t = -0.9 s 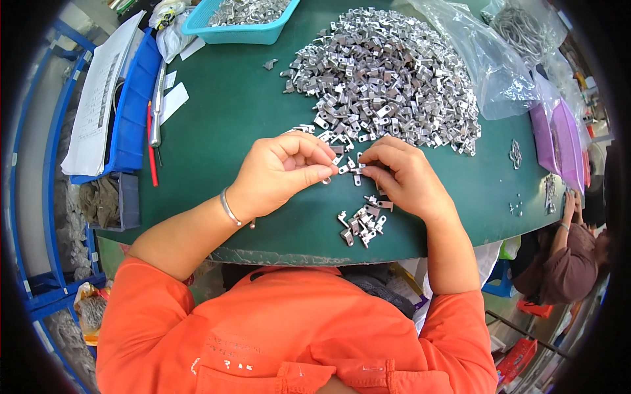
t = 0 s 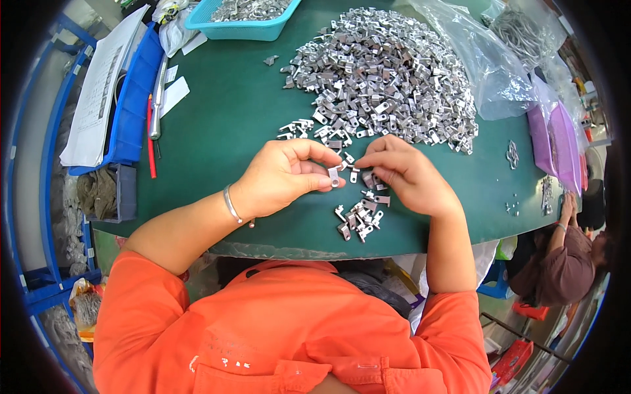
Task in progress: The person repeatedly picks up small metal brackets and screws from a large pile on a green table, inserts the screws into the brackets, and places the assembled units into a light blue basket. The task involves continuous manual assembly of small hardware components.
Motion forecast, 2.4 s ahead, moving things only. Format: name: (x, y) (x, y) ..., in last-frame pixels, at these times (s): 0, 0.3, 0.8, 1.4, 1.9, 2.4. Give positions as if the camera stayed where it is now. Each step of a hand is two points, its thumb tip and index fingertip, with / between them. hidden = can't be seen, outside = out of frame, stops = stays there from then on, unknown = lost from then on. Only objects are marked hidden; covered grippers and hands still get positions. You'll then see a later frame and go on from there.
small metal bracket: (333, 176) (338, 179) (340, 207) hidden hidden hidden
small metal bracket: (354, 174) (347, 163) (370, 172) (338, 156) (340, 185) (335, 189)
small metal bracket: hidden hidden hidden (331, 142) (331, 142) (343, 137)
left hand: (327, 178)/(338, 161) (327, 179)/(338, 166) (334, 205)/(342, 198) (310, 161)/(313, 150) (313, 151)/(313, 134) (317, 153)/(321, 134)
right hand: (379, 173)/(363, 164) (361, 168)/(360, 159) (372, 168)/(365, 161) (347, 161)/(342, 156) (356, 179)/(350, 174) (349, 142)/(351, 129)

